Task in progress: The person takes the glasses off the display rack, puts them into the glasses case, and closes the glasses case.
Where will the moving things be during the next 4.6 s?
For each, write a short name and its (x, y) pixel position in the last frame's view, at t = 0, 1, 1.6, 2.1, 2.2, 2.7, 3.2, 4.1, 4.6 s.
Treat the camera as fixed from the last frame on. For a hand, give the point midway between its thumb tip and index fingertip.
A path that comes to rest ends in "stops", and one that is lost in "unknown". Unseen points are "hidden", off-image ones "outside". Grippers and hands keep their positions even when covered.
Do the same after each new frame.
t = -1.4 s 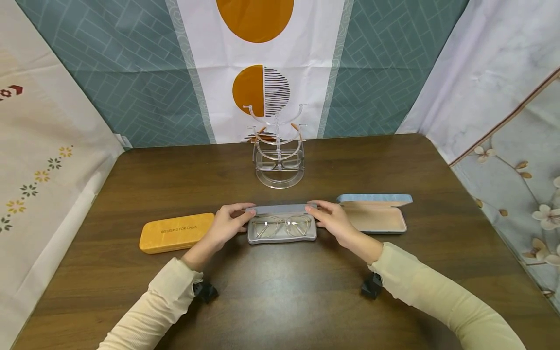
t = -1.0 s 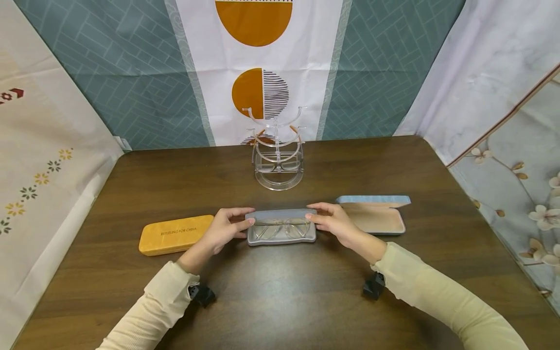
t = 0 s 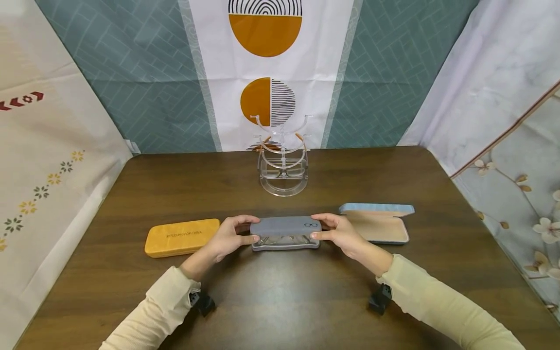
left hand: (257, 232) (255, 233) (251, 212) (252, 191) (252, 188) (254, 174) (254, 167) stops
right hand: (308, 227) (310, 231) (315, 203) (308, 182) (309, 180) (307, 169) (305, 163) stops

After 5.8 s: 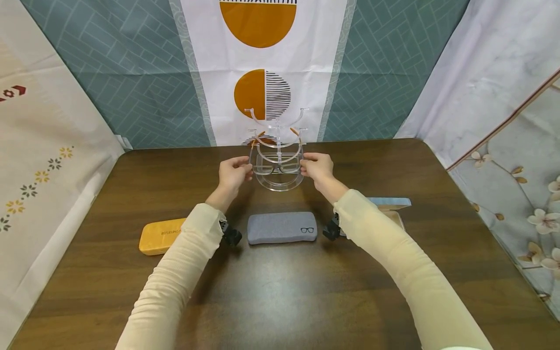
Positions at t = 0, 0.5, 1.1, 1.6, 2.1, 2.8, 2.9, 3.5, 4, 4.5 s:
glasses with orange temples: (277, 165) (276, 169) (276, 174) (277, 178) (278, 182) (280, 189) (280, 191) (281, 195) stops
left hand: (248, 162) (246, 165) (245, 171) (245, 177) (246, 181) (246, 189) (247, 190) (246, 195) stops
right hand: (300, 157) (299, 160) (301, 166) (302, 172) (304, 176) (307, 183) (308, 184) (309, 188) stops

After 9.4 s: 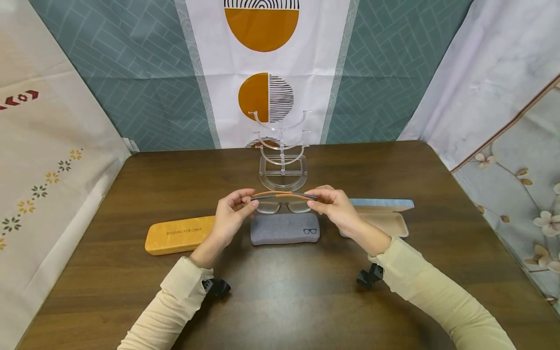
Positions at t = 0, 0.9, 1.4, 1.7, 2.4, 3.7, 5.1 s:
glasses with orange temples: (283, 201) (289, 205) (296, 207) (302, 210) (319, 213) (343, 216) (373, 219)
left hand: (254, 197) (258, 203) (264, 206) (269, 209) (286, 212) (312, 213) (345, 214)
right hand: (304, 199) (311, 200) (321, 202) (326, 204) (344, 208) (371, 212) (401, 216)

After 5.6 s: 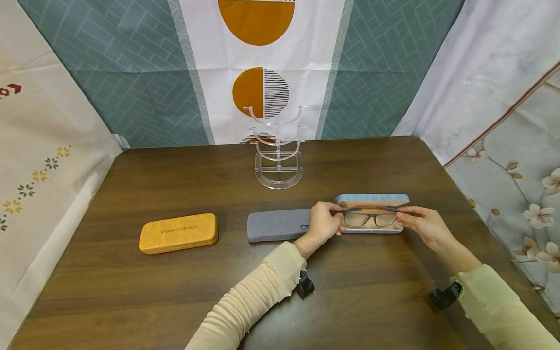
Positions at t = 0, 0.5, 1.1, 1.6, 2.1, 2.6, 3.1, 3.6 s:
left hand: (340, 212) (342, 217) (340, 212) (337, 198) (342, 191) (345, 200) (345, 214) (344, 218)
right hand: (396, 213) (394, 214) (396, 214) (406, 203) (401, 197) (398, 200) (397, 209) (394, 212)

